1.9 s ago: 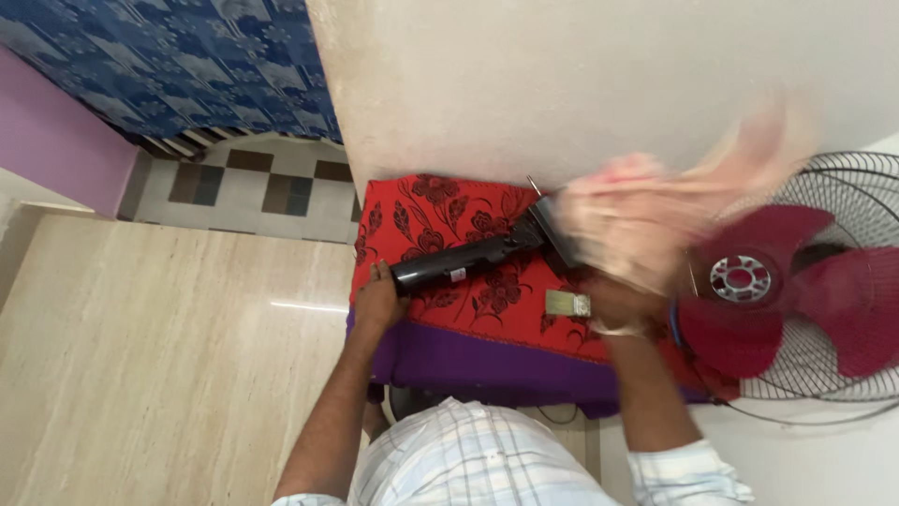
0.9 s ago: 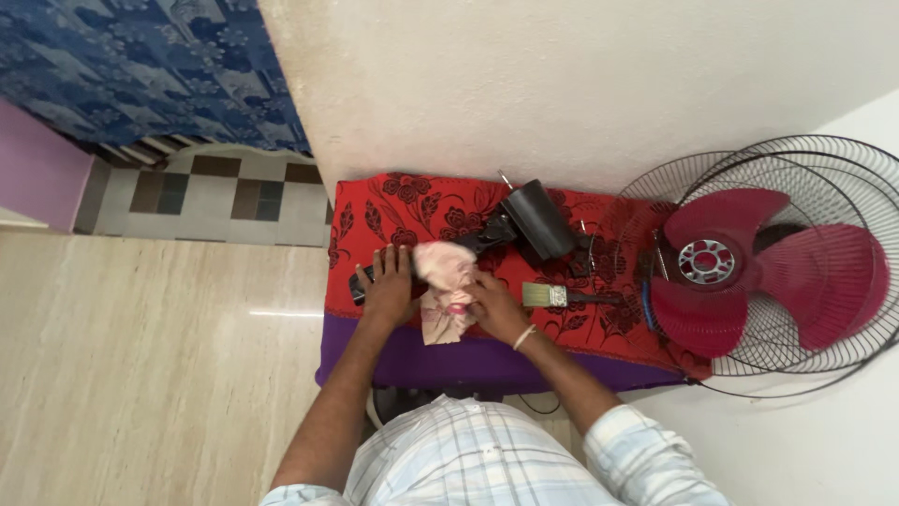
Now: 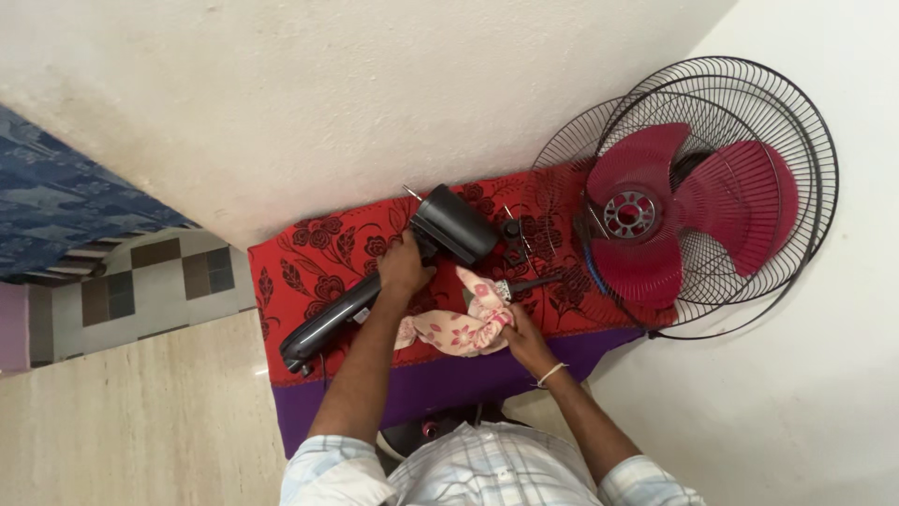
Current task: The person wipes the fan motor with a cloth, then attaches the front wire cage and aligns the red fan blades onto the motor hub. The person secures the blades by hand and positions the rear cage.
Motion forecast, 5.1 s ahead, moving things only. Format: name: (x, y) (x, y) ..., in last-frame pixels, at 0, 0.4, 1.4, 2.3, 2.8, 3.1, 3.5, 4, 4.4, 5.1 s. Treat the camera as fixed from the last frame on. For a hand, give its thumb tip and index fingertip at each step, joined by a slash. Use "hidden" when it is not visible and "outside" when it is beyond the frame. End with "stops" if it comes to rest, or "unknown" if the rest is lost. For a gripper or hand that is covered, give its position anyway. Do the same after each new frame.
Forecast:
pink floral cloth: (464, 323) (473, 319) (522, 239) (506, 292) (508, 304) (504, 308) (494, 297) (491, 290) (493, 285) (493, 276)
black fan motor body with pink buttons: (393, 274) (393, 276) (407, 304) (412, 308) (409, 313) (408, 314) (401, 303) (403, 285) stops
left hand: (432, 272)/(408, 237) (422, 273)/(404, 225) (420, 292)/(416, 256) (439, 311)/(438, 277) (425, 339)/(419, 295) (421, 333)/(421, 296) (413, 319)/(411, 284) (416, 302)/(410, 265) (414, 298)/(408, 262) (418, 294)/(409, 257)
right hand: (502, 326)/(498, 315) (512, 315)/(507, 308) (541, 183)/(536, 198) (483, 243)/(502, 250) (491, 247)/(513, 257) (495, 251)/(514, 255) (492, 241)/(510, 247) (501, 217)/(503, 234) (499, 210)/(502, 227) (504, 202)/(496, 211)

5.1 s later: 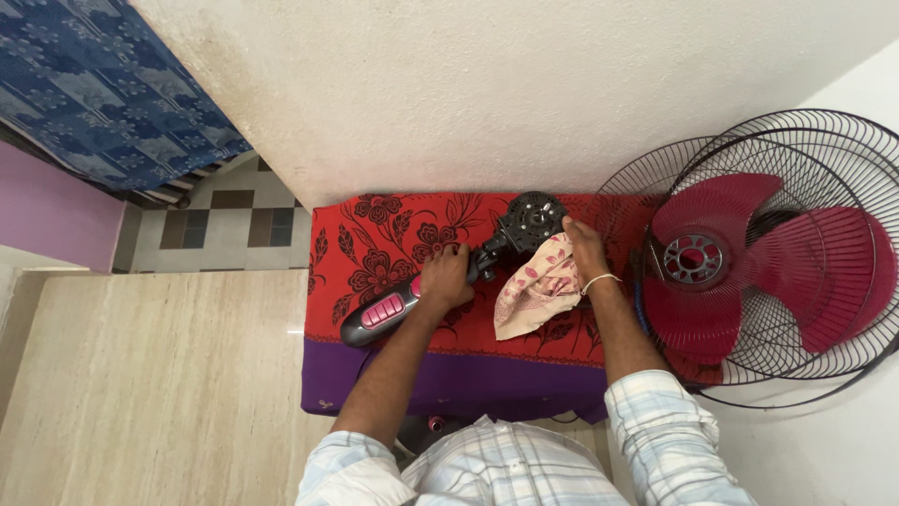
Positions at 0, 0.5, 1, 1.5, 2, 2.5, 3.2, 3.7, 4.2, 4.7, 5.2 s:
pink floral cloth: (539, 288) (538, 286) (538, 287) (535, 290) (487, 226) (468, 345) (467, 354) (460, 351) stops
black fan motor body with pink buttons: (455, 271) (457, 272) (457, 271) (460, 271) (455, 269) (460, 271) (474, 268) stops
left hand: (462, 288)/(462, 251) (465, 289)/(463, 251) (466, 289)/(464, 250) (475, 300)/(460, 241) (462, 293)/(452, 242) (476, 289)/(472, 236) (462, 354)/(471, 337) (638, 421)/(657, 389) (623, 464)/(657, 384) outside (500, 303)/(489, 244)
right hand: (567, 220)/(557, 227) (569, 218)/(559, 222) (572, 221)/(568, 237) (558, 263)/(574, 249) (493, 250)/(487, 222) (473, 343)/(480, 322) (536, 330)/(539, 311) (681, 221)/(689, 214) (719, 239)/(718, 230) (590, 249)/(588, 246) (549, 266)/(566, 206)

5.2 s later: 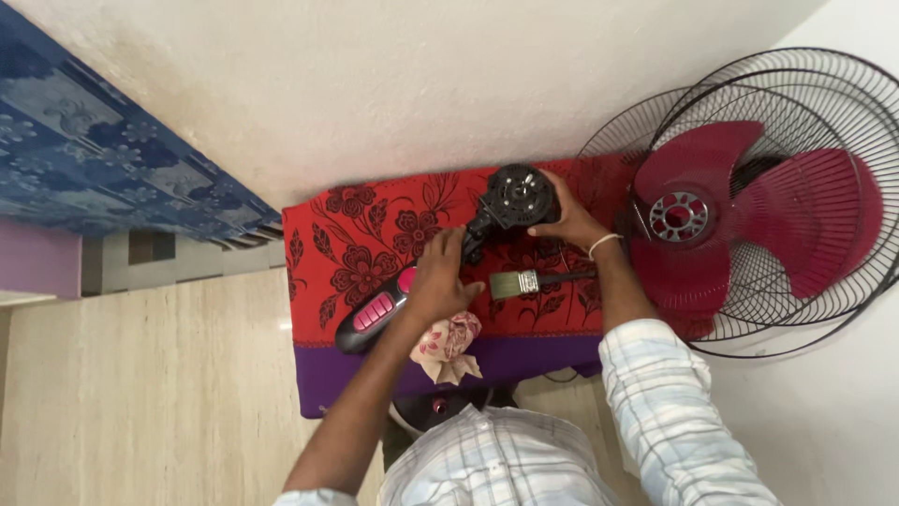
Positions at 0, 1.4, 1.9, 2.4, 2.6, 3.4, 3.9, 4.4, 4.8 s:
black fan motor body with pink buttons: (449, 257) (460, 281) (456, 281) (459, 284) (457, 283) (454, 269) (475, 270) (485, 269) (482, 265)
paintbrush with black handle: (530, 281) (530, 281) (528, 295) (544, 304) (558, 310) (596, 349) (696, 367) (653, 331) hidden
left hand: (484, 286)/(464, 227) (486, 304)/(480, 261) (485, 307)/(469, 256) (484, 306)/(472, 264) (483, 304)/(469, 262) (485, 301)/(467, 241) (511, 275)/(501, 213) (522, 259)/(518, 226) (517, 251)/(516, 234)
right hand: (530, 237)/(540, 172) (529, 283)/(564, 221) (547, 301)/(554, 271) (562, 317)/(558, 304) (572, 322)/(569, 312) (602, 366)/(604, 361) (678, 373)/(676, 379) (648, 332)/(640, 329) (756, 368)/(755, 361)

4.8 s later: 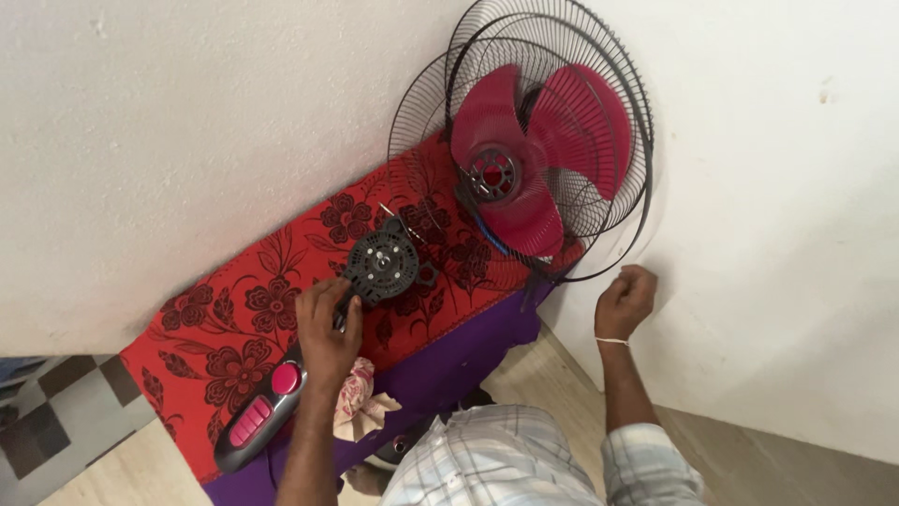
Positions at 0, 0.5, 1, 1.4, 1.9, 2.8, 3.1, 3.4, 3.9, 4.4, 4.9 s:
black wire fan cage with open hub: (496, 160) (493, 160) (494, 161) (483, 160) (494, 166) (398, 221) (390, 246) (382, 255) (393, 257) stops
left hand: (355, 300)/(344, 285) (365, 307)/(362, 297) (360, 312)/(357, 304) (355, 317)/(351, 309) (325, 321)/(319, 313) (315, 373)/(299, 325) (320, 387)/(307, 348) (326, 398)/(307, 362) (336, 379)/(321, 361) stops
right hand: (624, 277)/(620, 273) (566, 233)/(602, 198) (584, 206)/(602, 178) (583, 210)/(592, 180) (653, 206)/(666, 189) (569, 185)/(586, 161) (539, 192)/(543, 172) (508, 208)/(506, 172) (516, 210)/(509, 175) (508, 205)/(501, 173) (497, 198)/(490, 169)

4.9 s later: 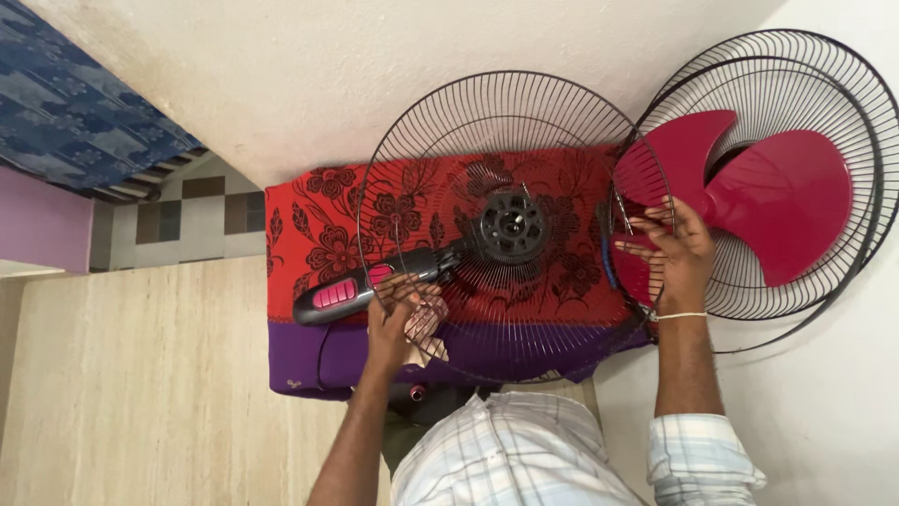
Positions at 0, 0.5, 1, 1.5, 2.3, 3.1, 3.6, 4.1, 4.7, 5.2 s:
right hand: (654, 229)/(664, 198) (664, 239)/(676, 207) (653, 228)/(663, 198) (645, 240)/(655, 210) (635, 241)/(645, 210) (635, 245)/(646, 216) stops

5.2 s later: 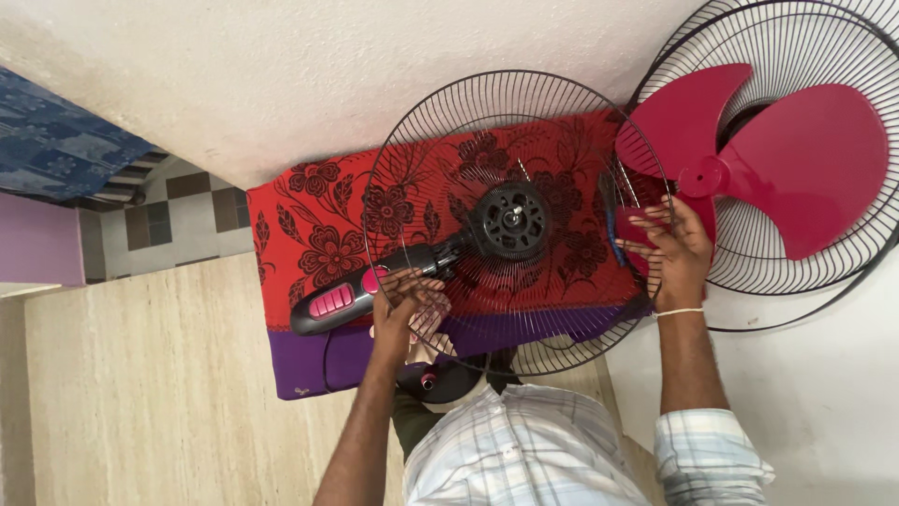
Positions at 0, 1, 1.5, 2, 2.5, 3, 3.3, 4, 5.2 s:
left hand: (417, 296)/(413, 274) (414, 291)/(407, 271) (413, 289)/(410, 267) (414, 298)/(409, 273) (407, 286)/(405, 265) (400, 278)/(386, 256) (388, 256)/(356, 228) (444, 270)/(442, 258) (454, 275)/(456, 262)
right hand: (653, 230)/(663, 197) (650, 226)/(658, 195) (649, 232)/(658, 199) (647, 226)/(654, 193) (643, 240)/(658, 205) (665, 225)/(675, 209) (730, 249)/(735, 245) (525, 262)/(550, 228) (603, 286)/(574, 240)

